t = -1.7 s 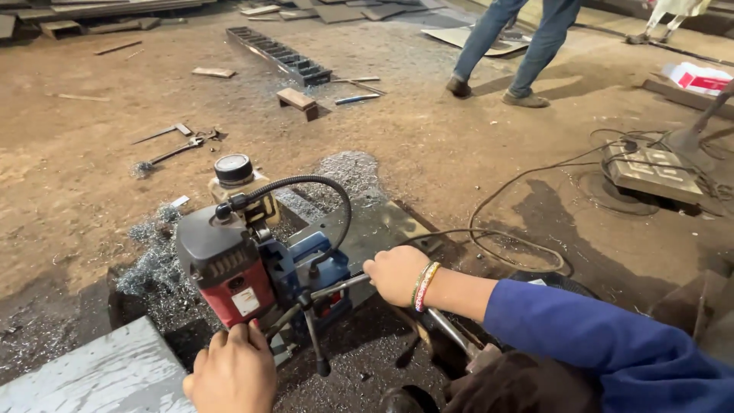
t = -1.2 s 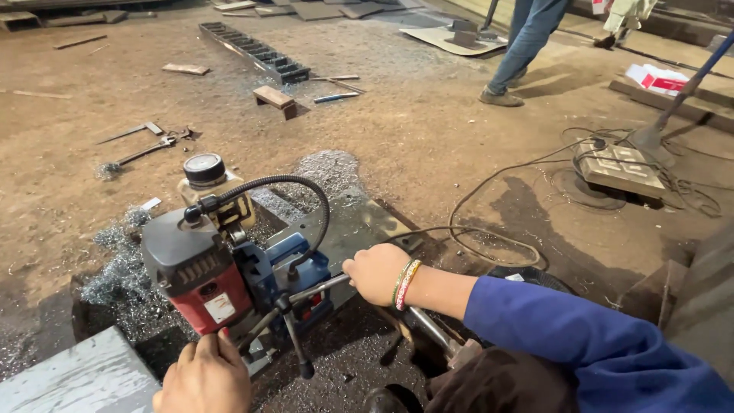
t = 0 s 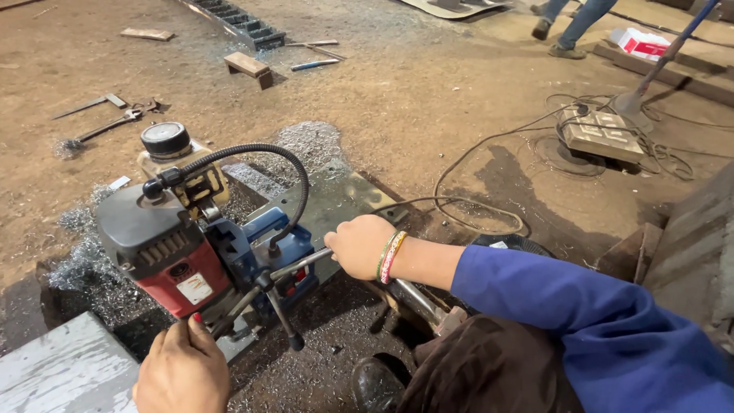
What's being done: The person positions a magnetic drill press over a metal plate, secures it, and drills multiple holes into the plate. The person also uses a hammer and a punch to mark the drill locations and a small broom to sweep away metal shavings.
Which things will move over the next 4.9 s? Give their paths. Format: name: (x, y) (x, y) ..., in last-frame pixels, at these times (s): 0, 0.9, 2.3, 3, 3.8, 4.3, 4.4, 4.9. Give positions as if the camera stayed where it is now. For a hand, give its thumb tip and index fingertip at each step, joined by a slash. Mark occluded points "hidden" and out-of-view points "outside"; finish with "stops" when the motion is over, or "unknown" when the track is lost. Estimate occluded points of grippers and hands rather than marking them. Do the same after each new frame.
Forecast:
three-spoke feed handle of the magnetic drill press: (264, 281) (277, 275) (293, 271) (278, 278) stops
left hand: (193, 320)/(190, 331) (218, 308)/(221, 319) (226, 307)/(228, 313) (216, 315)/(218, 317) stops
right hand: (336, 257)/(343, 249) (356, 248)/(363, 235) (372, 242)/(378, 226) (358, 254)/(368, 234) (352, 255)/(364, 235) stops

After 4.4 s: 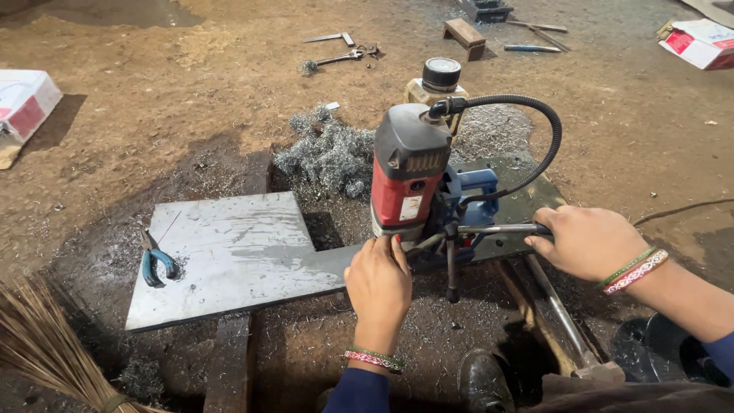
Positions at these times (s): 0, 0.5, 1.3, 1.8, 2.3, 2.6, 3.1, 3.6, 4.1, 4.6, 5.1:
left hand: (395, 240)/(391, 241) (394, 240)/(390, 243) (392, 243)/(390, 244) (390, 244)/(387, 251) (390, 243)/(387, 255) (390, 247)/(385, 267) (389, 249)/(380, 274) (386, 253)/(381, 274) (388, 254)/(384, 274) (385, 254)/(385, 273) (382, 256)/(382, 278)

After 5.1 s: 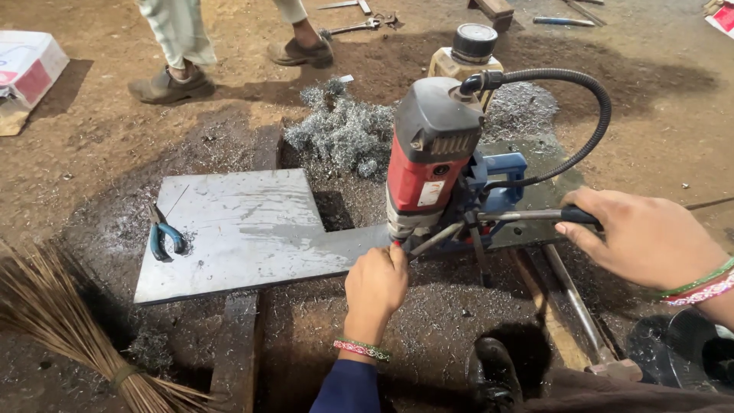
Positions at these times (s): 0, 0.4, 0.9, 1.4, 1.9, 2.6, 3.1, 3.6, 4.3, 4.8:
right hand: (564, 230)/(576, 209) (564, 229)/(577, 212) (562, 229)/(574, 208) (562, 227)/(574, 209) (558, 223)/(573, 206) (557, 216)/(571, 202) (562, 215)/(571, 201) (559, 215)/(567, 198) (560, 219)/(572, 187) (591, 216)/(597, 193)

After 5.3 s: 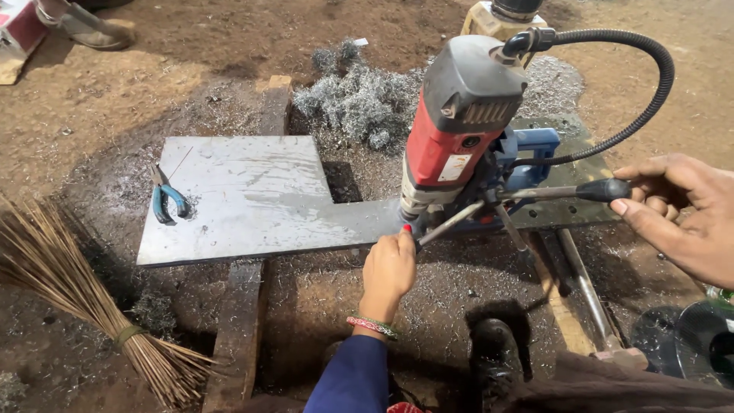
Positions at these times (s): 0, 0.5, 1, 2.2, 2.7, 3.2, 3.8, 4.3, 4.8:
left hand: (405, 228)/(408, 255) (406, 229)/(410, 256) (409, 233)/(412, 260) (411, 233)/(415, 259) (410, 235)/(417, 259) (411, 234)/(416, 260) (409, 234)/(414, 257) (412, 236)/(419, 261) (416, 240)/(406, 256)
right hand: (628, 210)/(626, 184) (614, 202)/(607, 173) (609, 202)/(604, 178) (589, 209)/(584, 181) (585, 208)/(580, 176) (579, 207)/(563, 185) (563, 157)/(570, 200) (557, 157)/(569, 199) (556, 160)/(566, 204)

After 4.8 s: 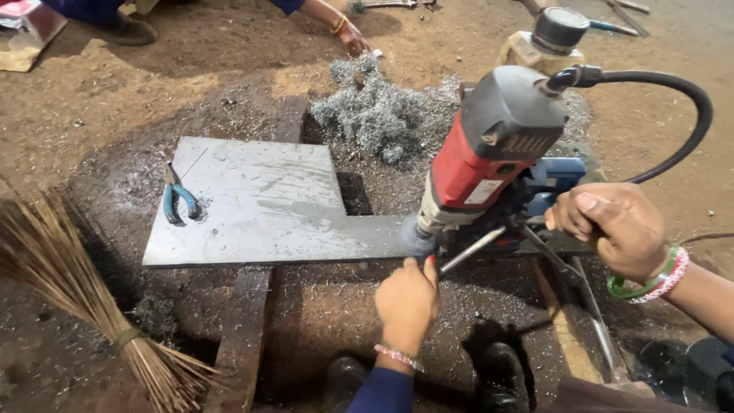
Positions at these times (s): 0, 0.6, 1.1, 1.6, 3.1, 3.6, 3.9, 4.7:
left hand: (432, 259)/(420, 273) (455, 314)/(424, 275) (456, 318)/(427, 277) (455, 312)/(425, 274) stops
right hand: (589, 190)/(594, 234) (583, 193)/(589, 233) (576, 194)/(585, 233) (570, 193)/(580, 232) (545, 197)/(563, 234) (538, 202)/(553, 236) (534, 204)/(549, 236) (522, 207)/(540, 237)

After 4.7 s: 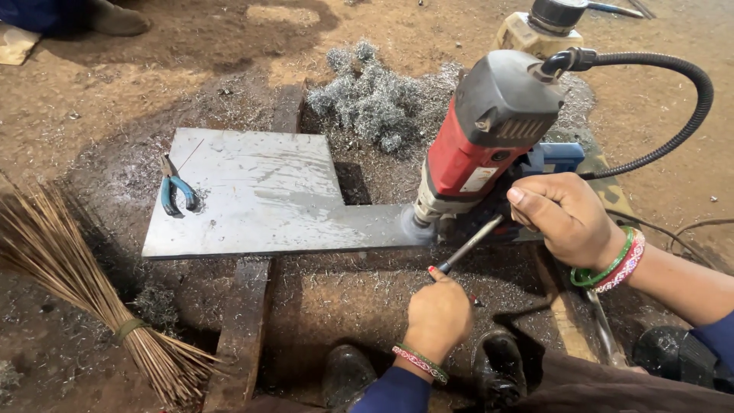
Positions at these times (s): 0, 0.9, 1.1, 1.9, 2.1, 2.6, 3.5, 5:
three-spoke feed handle of the magnetic drill press: (509, 212) (508, 215) (503, 222) (492, 222) (486, 223) (494, 205) (483, 202) (499, 207)
left hand: (451, 300)/(427, 264) (457, 309)/(432, 268) (471, 310)/(438, 266) (491, 279)/(488, 284) (504, 279)/(499, 279) (441, 271)/(424, 256) (446, 283)/(446, 284) (452, 318)/(451, 308)
right hand: (519, 192)/(537, 223) (498, 201)/(527, 220) (484, 205)/(505, 220) (495, 201)/(497, 220) (502, 207)/(511, 220) (591, 243)/(588, 240) (539, 303)/(531, 304) (521, 253)/(531, 246)

